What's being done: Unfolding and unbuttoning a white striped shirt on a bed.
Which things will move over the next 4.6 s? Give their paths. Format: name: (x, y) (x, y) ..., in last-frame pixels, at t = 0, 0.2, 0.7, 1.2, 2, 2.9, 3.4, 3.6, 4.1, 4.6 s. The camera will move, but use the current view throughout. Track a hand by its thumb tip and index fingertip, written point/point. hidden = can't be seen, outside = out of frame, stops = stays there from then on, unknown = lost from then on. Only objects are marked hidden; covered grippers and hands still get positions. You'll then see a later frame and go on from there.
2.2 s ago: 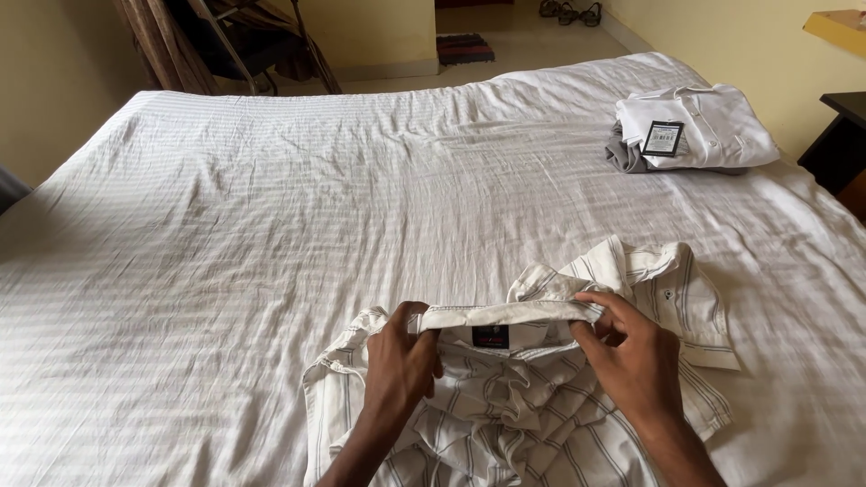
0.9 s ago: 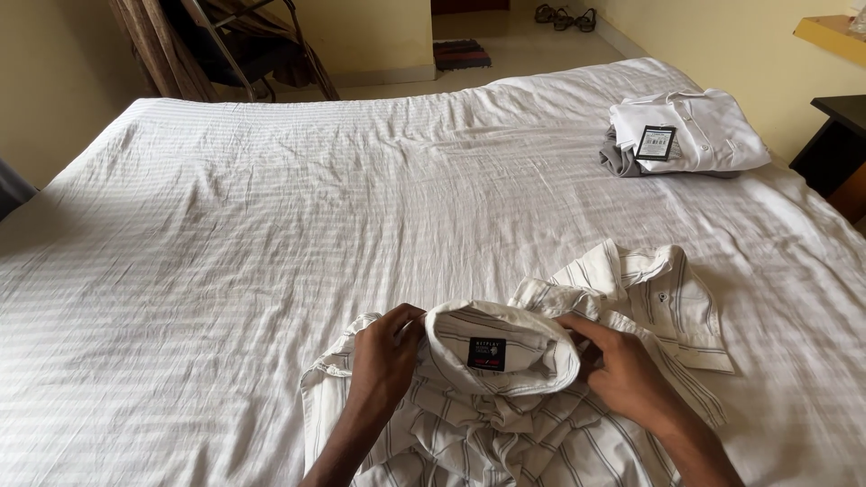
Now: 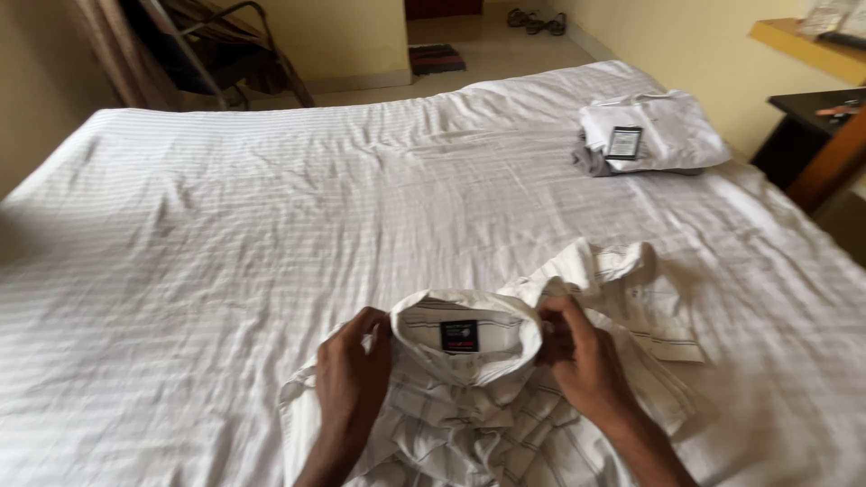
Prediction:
white striped shirt: (487, 390) (490, 392) (490, 396) (492, 390) (489, 391) (485, 374) (498, 370) stops
left hand: (386, 324)/(387, 321) (387, 328)/(391, 318) (391, 336)/(397, 325) (390, 325)/(395, 324) (375, 313)/(368, 320) (348, 299)/(348, 311) (346, 288)/(343, 309) (352, 286)/(359, 306) (347, 324)/(355, 300) (340, 318)/(326, 303)
right hand: (560, 350)/(546, 313) (543, 352)/(527, 311) (536, 343)/(526, 307) (549, 325)/(549, 314) (573, 332)/(568, 296) (589, 337)/(567, 311) (613, 306)/(639, 280) (626, 307)/(635, 303) (631, 309)/(622, 281) (658, 302)/(670, 284)

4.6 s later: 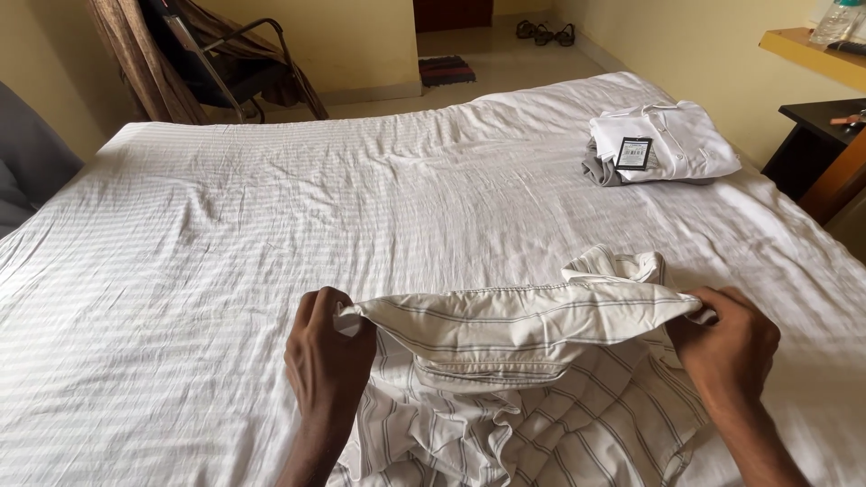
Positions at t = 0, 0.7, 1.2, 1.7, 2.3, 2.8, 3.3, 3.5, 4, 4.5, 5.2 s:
white striped shirt: (514, 381) (514, 377) (524, 353) (480, 354) (490, 366) (496, 365) (485, 356) (475, 357) (456, 364) (466, 369) (479, 358)
left hand: (358, 323)/(345, 308) (356, 332)/(364, 342) (356, 322)/(365, 278) (290, 306)/(285, 290) (324, 321)/(308, 316) (342, 326)/(340, 310) (282, 308)/(281, 321) (255, 321)/(261, 331) (183, 330)/(188, 333) (326, 315)/(329, 298) (374, 335)/(371, 330)
right hand: (673, 311)/(686, 293) (657, 291)/(657, 263) (690, 203)/(689, 180) (511, 187)/(523, 147) (635, 354)/(650, 342) (649, 341)/(667, 326) (653, 300)/(666, 294) (633, 314)/(648, 279) (640, 348)/(673, 322) (641, 354)/(666, 322) (655, 294)/(682, 254)

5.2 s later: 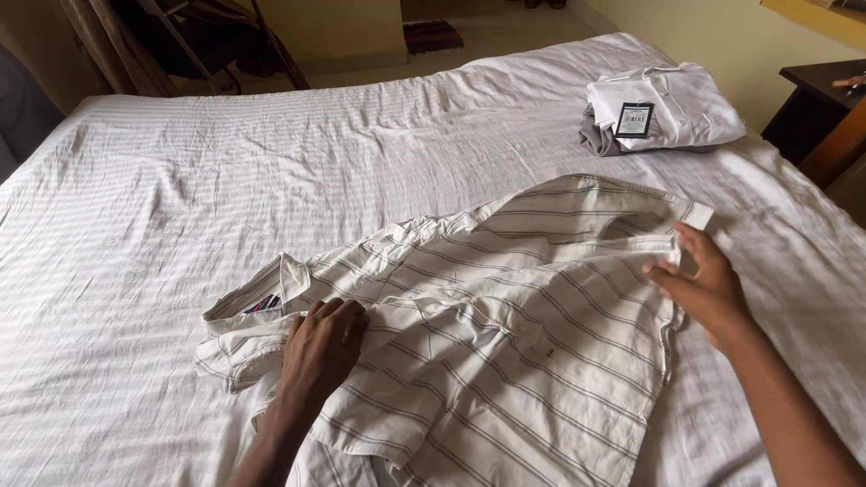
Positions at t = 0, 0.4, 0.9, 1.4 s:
right hand: (655, 266)/(683, 224) (646, 311)/(680, 323) (670, 290)/(677, 282) (663, 272)/(699, 245)

